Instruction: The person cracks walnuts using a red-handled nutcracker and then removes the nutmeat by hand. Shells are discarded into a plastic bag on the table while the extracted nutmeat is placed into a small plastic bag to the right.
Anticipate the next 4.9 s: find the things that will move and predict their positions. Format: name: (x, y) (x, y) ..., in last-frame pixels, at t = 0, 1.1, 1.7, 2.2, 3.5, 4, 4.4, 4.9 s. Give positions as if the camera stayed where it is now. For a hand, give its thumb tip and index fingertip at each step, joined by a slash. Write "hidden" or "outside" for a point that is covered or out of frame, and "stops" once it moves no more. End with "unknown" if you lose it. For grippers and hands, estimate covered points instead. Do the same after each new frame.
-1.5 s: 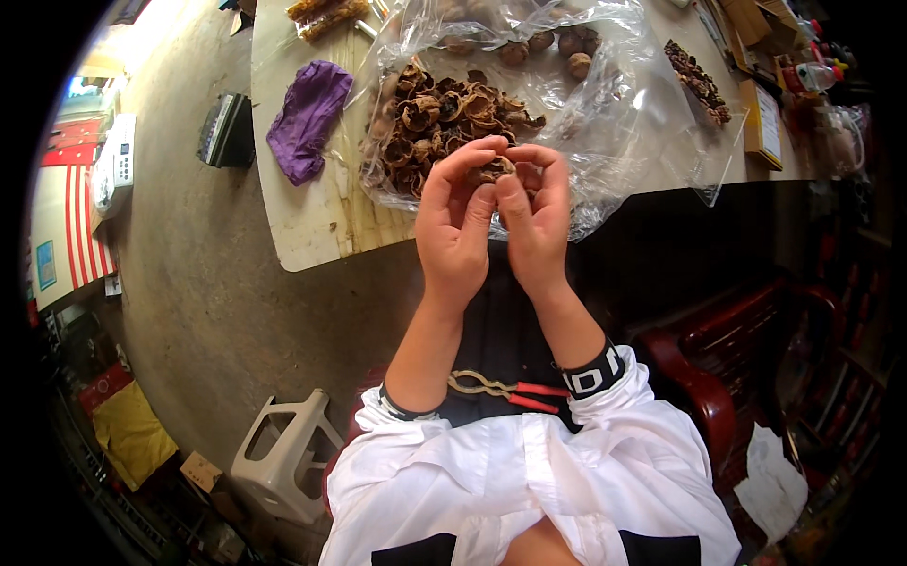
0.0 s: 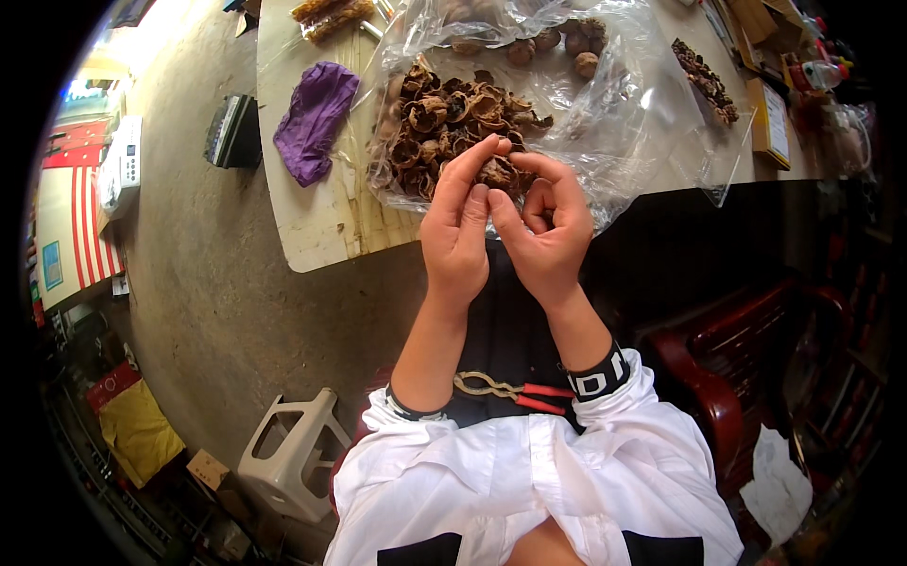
cracked walnut: (499, 173) (488, 179) (495, 183) (485, 198) (486, 203) (483, 199) (473, 210) (467, 217)
left hand: (483, 185)/(489, 142) (486, 189)/(471, 151) (486, 194)/(486, 150) (488, 196)/(498, 179) (462, 175)/(504, 174) (448, 164)/(488, 192) (441, 171)/(480, 199) (427, 177)/(465, 203)
right hand: (500, 192)/(514, 170) (517, 193)/(534, 174) (545, 175)/(511, 179) (505, 203)/(480, 196) (496, 195)/(472, 235) (481, 210)/(468, 238) (478, 222)/(462, 247) (466, 241)/(461, 252)

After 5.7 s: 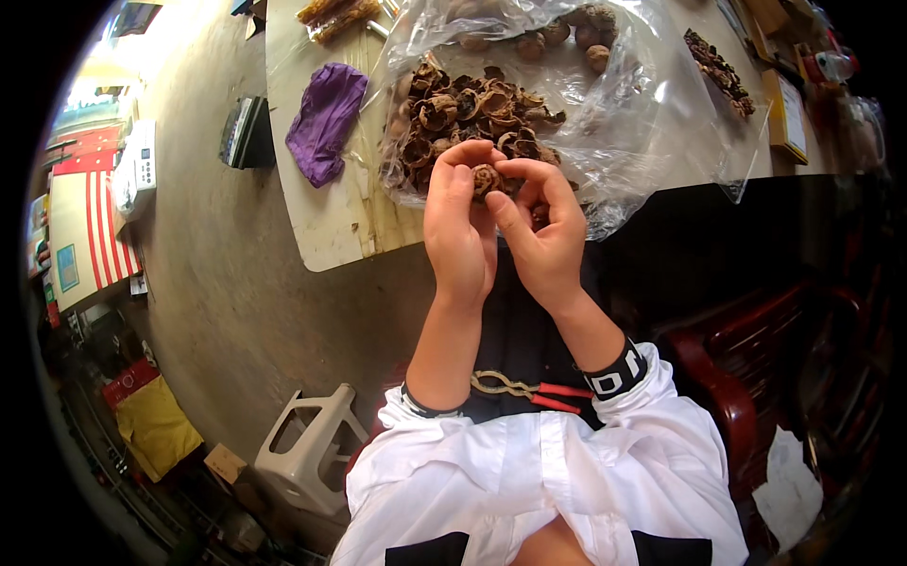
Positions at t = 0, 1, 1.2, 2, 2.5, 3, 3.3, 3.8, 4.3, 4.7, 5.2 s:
cracked walnut: (486, 181) (476, 189) (490, 187) (476, 204) (476, 188) (482, 200) (484, 200) (481, 202) (487, 197) (478, 197) (489, 196)
left hand: (453, 166)/(481, 144) (438, 183)/(480, 163) (453, 175)/(493, 162) (433, 185)/(488, 193) (426, 172)/(486, 155) (449, 185)/(493, 162) (452, 190)/(494, 171) (454, 192)/(497, 167) (456, 194)/(492, 173) (445, 187)/(497, 174) (455, 186)/(490, 163)
right hand: (492, 198)/(505, 172) (523, 187)/(515, 198) (502, 195)/(482, 210) (484, 226)/(478, 223) (524, 175)/(525, 189) (479, 227)/(478, 171) (473, 229)/(476, 174) (468, 220)/(474, 176) (480, 213)/(488, 173) (533, 187)/(508, 167) (480, 217)/(481, 173)

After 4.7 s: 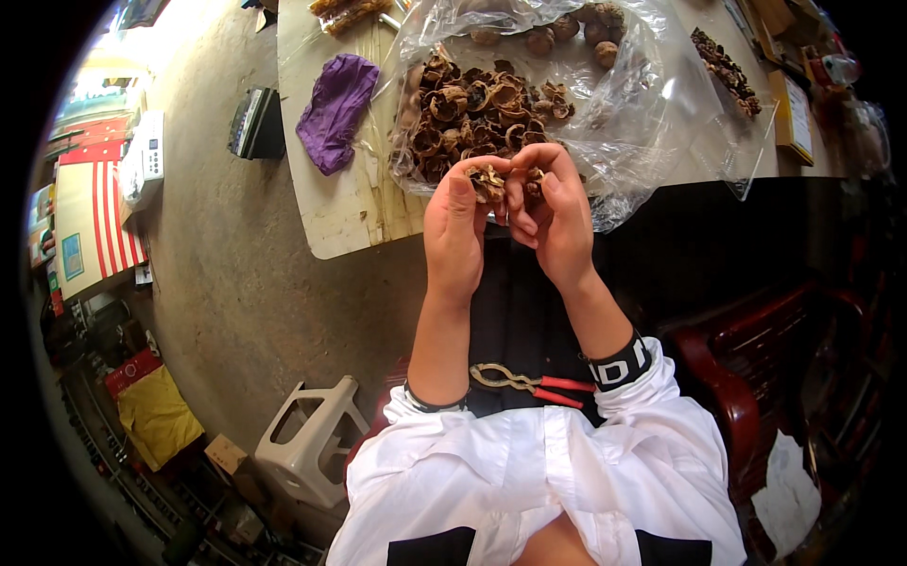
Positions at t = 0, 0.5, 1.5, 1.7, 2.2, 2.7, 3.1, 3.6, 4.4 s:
cracked walnut: (486, 185) (497, 186) (482, 205) (480, 203) (482, 206) hidden hidden hidden hidden
walnut nutmeat pieces: (534, 183) (536, 198) (538, 206) (526, 216) (531, 214) (537, 187) (547, 172) (768, 174) (704, 116)
left hand: (454, 175)/(505, 164) (464, 174)/(499, 153) (486, 206)/(495, 179) (479, 209)/(488, 177) (474, 209)/(493, 184) (471, 158)/(430, 116) (480, 171)/(477, 158) (473, 167)/(474, 162) (521, 38)/(546, 8)
right hand: (540, 177)/(515, 157) (487, 206)/(490, 162) (484, 230)/(492, 168) (477, 233)/(481, 172) (481, 231)/(488, 185) (567, 156)/(513, 160) (571, 151)/(523, 136) (787, 163)/(764, 158) (698, 226)/(695, 218)

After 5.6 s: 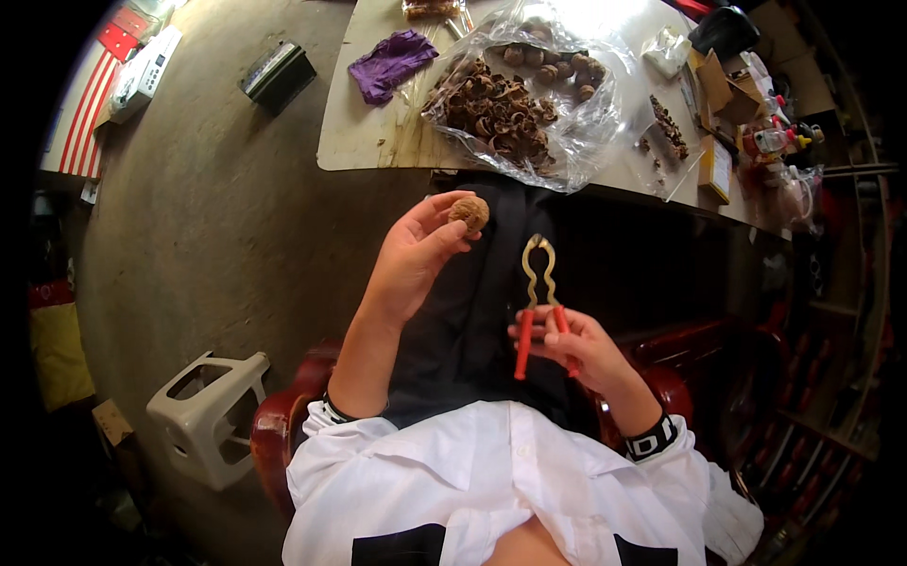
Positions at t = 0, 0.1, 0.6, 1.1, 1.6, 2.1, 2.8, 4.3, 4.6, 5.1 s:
red-handled nutcracker: (541, 294) (554, 269) (553, 203) (556, 141) (548, 130) (540, 127) (543, 124) (548, 129) (551, 131) (566, 129)
round brown walnut: (469, 214) (489, 212) (535, 168) (555, 124) (546, 118) (539, 108) (544, 108) (547, 114) (530, 124) (507, 104)
left hand: (463, 224)/(470, 196) (483, 221)/(492, 195) (541, 172)/(533, 153) (549, 110)/(559, 121) (547, 108)/(557, 112) (534, 99)/(546, 102) (534, 96)/(552, 99) (535, 101)/(554, 93) (509, 99)/(538, 95) (503, 96)/(502, 88)
right hand: (546, 339)/(526, 323) (566, 319)/(547, 305) (564, 268)/(558, 267) (584, 180)/(555, 171) (587, 154)/(540, 144) (575, 152)/(524, 165) (573, 159)/(537, 172) (578, 160)/(526, 154) (570, 157)/(531, 154) (562, 157)/(570, 145)

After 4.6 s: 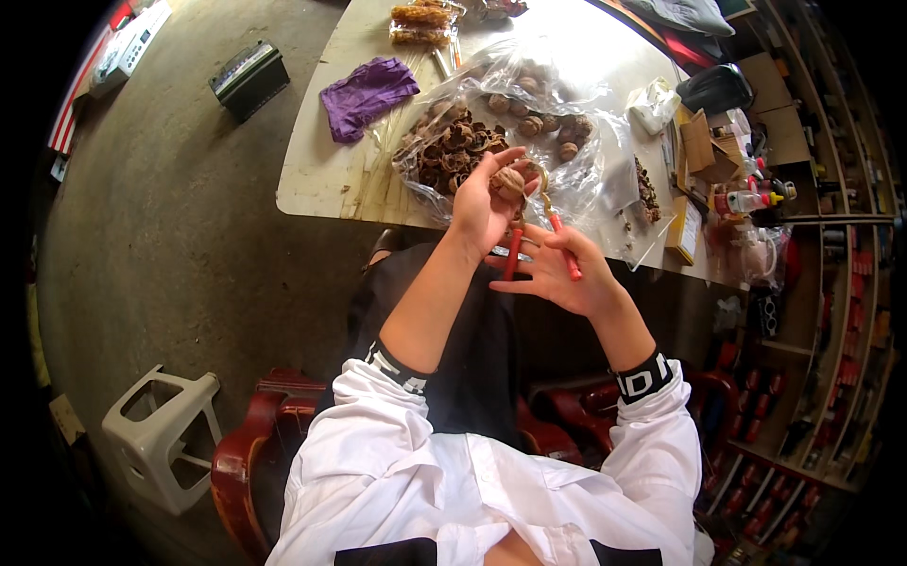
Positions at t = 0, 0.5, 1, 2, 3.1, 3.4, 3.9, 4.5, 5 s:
red-handled nutcracker: (534, 215) (546, 197) hidden hidden (564, 174) stops
round brown walnut: (507, 184) (488, 163) (497, 155) (496, 156) (502, 159) (491, 158) (486, 163) (494, 167) (491, 179)
left hand: (490, 154)/(521, 152) (485, 155)/(484, 142) (490, 162)/(496, 138) (497, 167)/(498, 142) (500, 163)/(509, 146) (484, 153)/(494, 145) (486, 161)/(491, 150) (494, 165)/(493, 154) (494, 178)/(496, 167)
right hand: (548, 235)/(505, 223) (536, 220)/(544, 206) (498, 163)/(506, 147) (529, 165)/(522, 157) (518, 164)/(514, 155) (499, 169)/(505, 155) (497, 177)/(499, 155) (502, 175)/(506, 168) (494, 196)/(490, 185)

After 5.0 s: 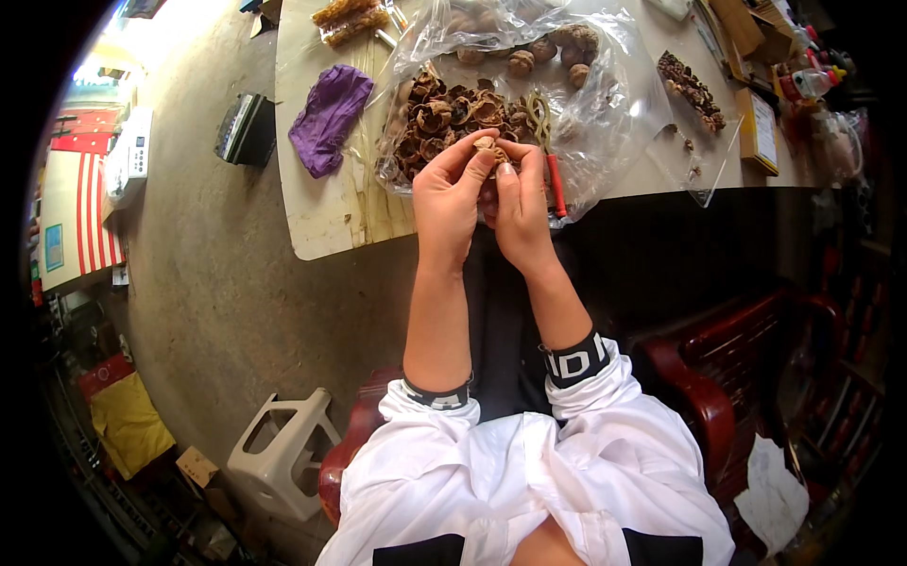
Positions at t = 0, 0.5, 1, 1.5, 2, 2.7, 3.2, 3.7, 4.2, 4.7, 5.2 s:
round brown walnut: (489, 150) (504, 162) (475, 150) (472, 141) (486, 147) (498, 150) (491, 148) (493, 152) (497, 153) (499, 144) (488, 155)
left hand: (486, 151)/(489, 133) (503, 158)/(508, 136) (455, 144)/(476, 124) (458, 136)/(466, 116) (474, 146)/(479, 125) (484, 147)/(487, 131) (475, 146)/(479, 122) (482, 152)/(482, 132) (487, 152)/(487, 133) (492, 151)/(492, 115) (484, 158)/(496, 133)
right hand: (500, 167)/(494, 154) (529, 165)/(512, 153) (544, 149)/(521, 147) (479, 162)/(481, 126) (487, 165)/(497, 144) (490, 167)/(504, 145) (490, 166)/(504, 134) (488, 165)/(507, 144) (494, 164)/(508, 148) (498, 164)/(514, 140) (490, 175)/(506, 158)

